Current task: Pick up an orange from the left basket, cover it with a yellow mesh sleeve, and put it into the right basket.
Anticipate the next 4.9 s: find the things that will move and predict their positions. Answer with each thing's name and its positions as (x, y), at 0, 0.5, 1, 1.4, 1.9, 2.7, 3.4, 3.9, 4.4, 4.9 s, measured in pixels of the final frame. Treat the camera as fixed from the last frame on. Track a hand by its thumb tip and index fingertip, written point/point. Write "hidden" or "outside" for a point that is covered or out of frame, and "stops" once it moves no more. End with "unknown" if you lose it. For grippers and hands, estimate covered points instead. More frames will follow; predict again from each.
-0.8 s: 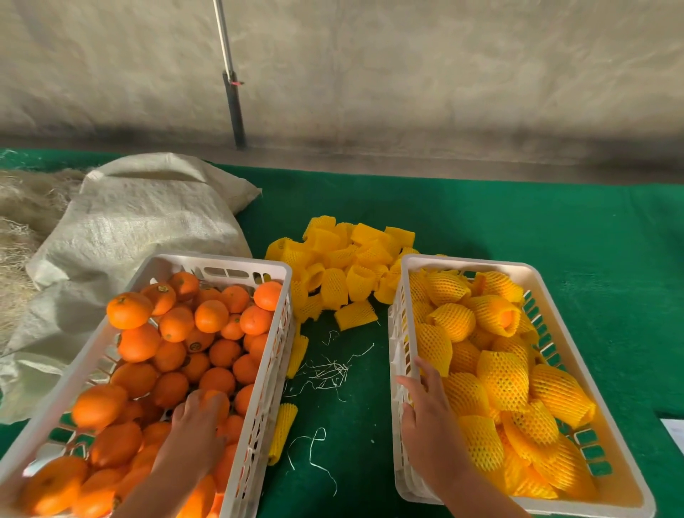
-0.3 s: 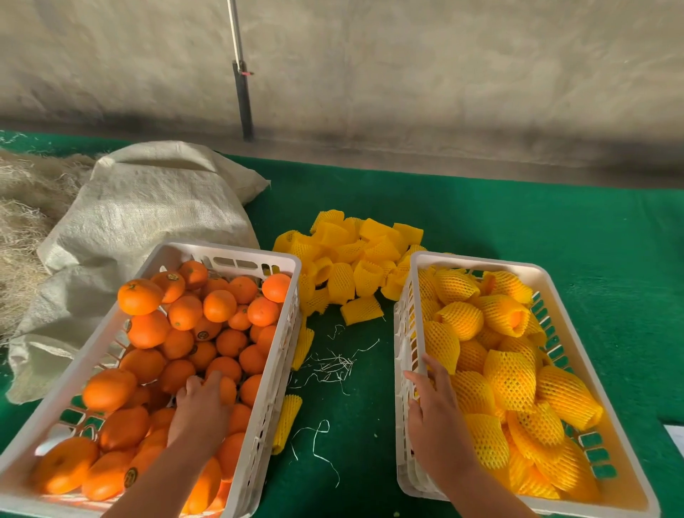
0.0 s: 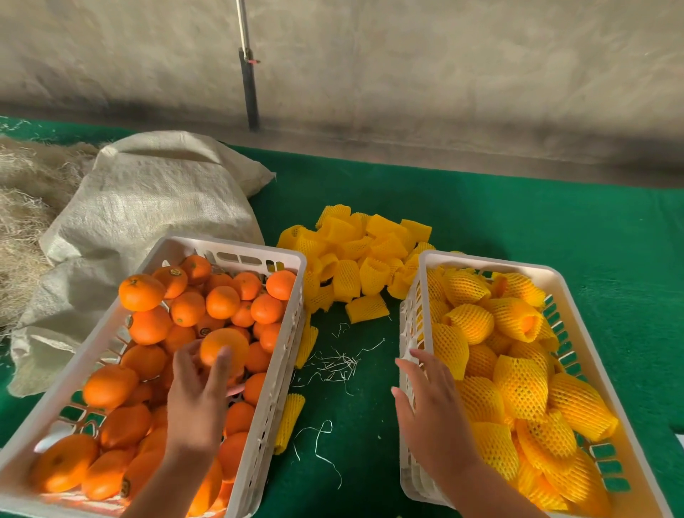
orange: (223, 350) (307, 355) (312, 359) (323, 377) (365, 459) (368, 413) (357, 397) (349, 403) (375, 406) (379, 401)
yellow mesh sleeve: (374, 274) (374, 274) (370, 275) (365, 332) (381, 388) (383, 407) (370, 388) (357, 391) (374, 400) (375, 394)
yellow mesh sleeve: (346, 280) (346, 280) (346, 280) (346, 303) (339, 345) stops
left hand: (225, 349)/(209, 343) (327, 380)/(308, 337) (335, 385)/(317, 339) (348, 411)/(335, 344) (358, 487)/(394, 420) (385, 434)/(373, 382) (388, 412)/(343, 358) (362, 412)/(327, 374) (366, 448)/(345, 385) (385, 452)/(353, 382)
right hand: (396, 395)/(400, 366) (363, 293)/(359, 281) (354, 291)/(364, 294) (352, 346)/(365, 336) (402, 425)/(396, 411) (404, 450)/(401, 437) (393, 452)/(387, 431) (368, 487)/(355, 455) (365, 454)/(405, 357) (355, 419)/(413, 354)

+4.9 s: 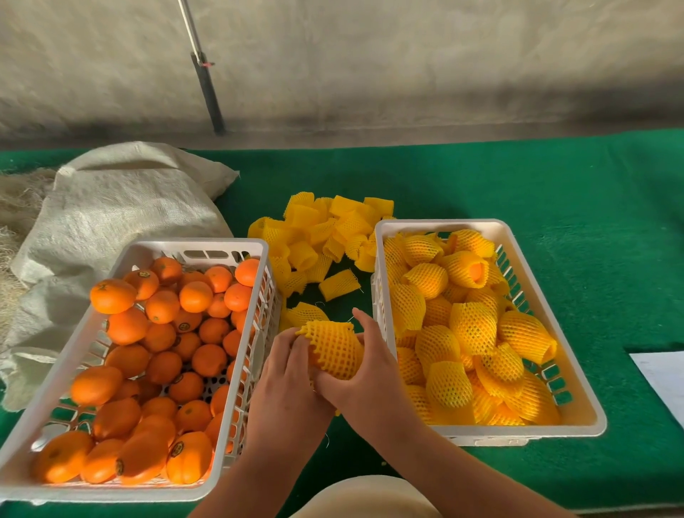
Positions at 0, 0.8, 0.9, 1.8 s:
orange: (330, 351) (338, 354) (336, 351) (447, 292)
yellow mesh sleeve: (332, 349) (339, 352) (337, 349) (446, 291)
left hand: (344, 397)/(307, 340) (328, 341)/(332, 341) (324, 343)/(330, 337) (272, 403)/(250, 363)
right hand: (305, 366)/(354, 305) (328, 393)/(364, 304) (339, 382)/(367, 310) (436, 293)/(459, 270)

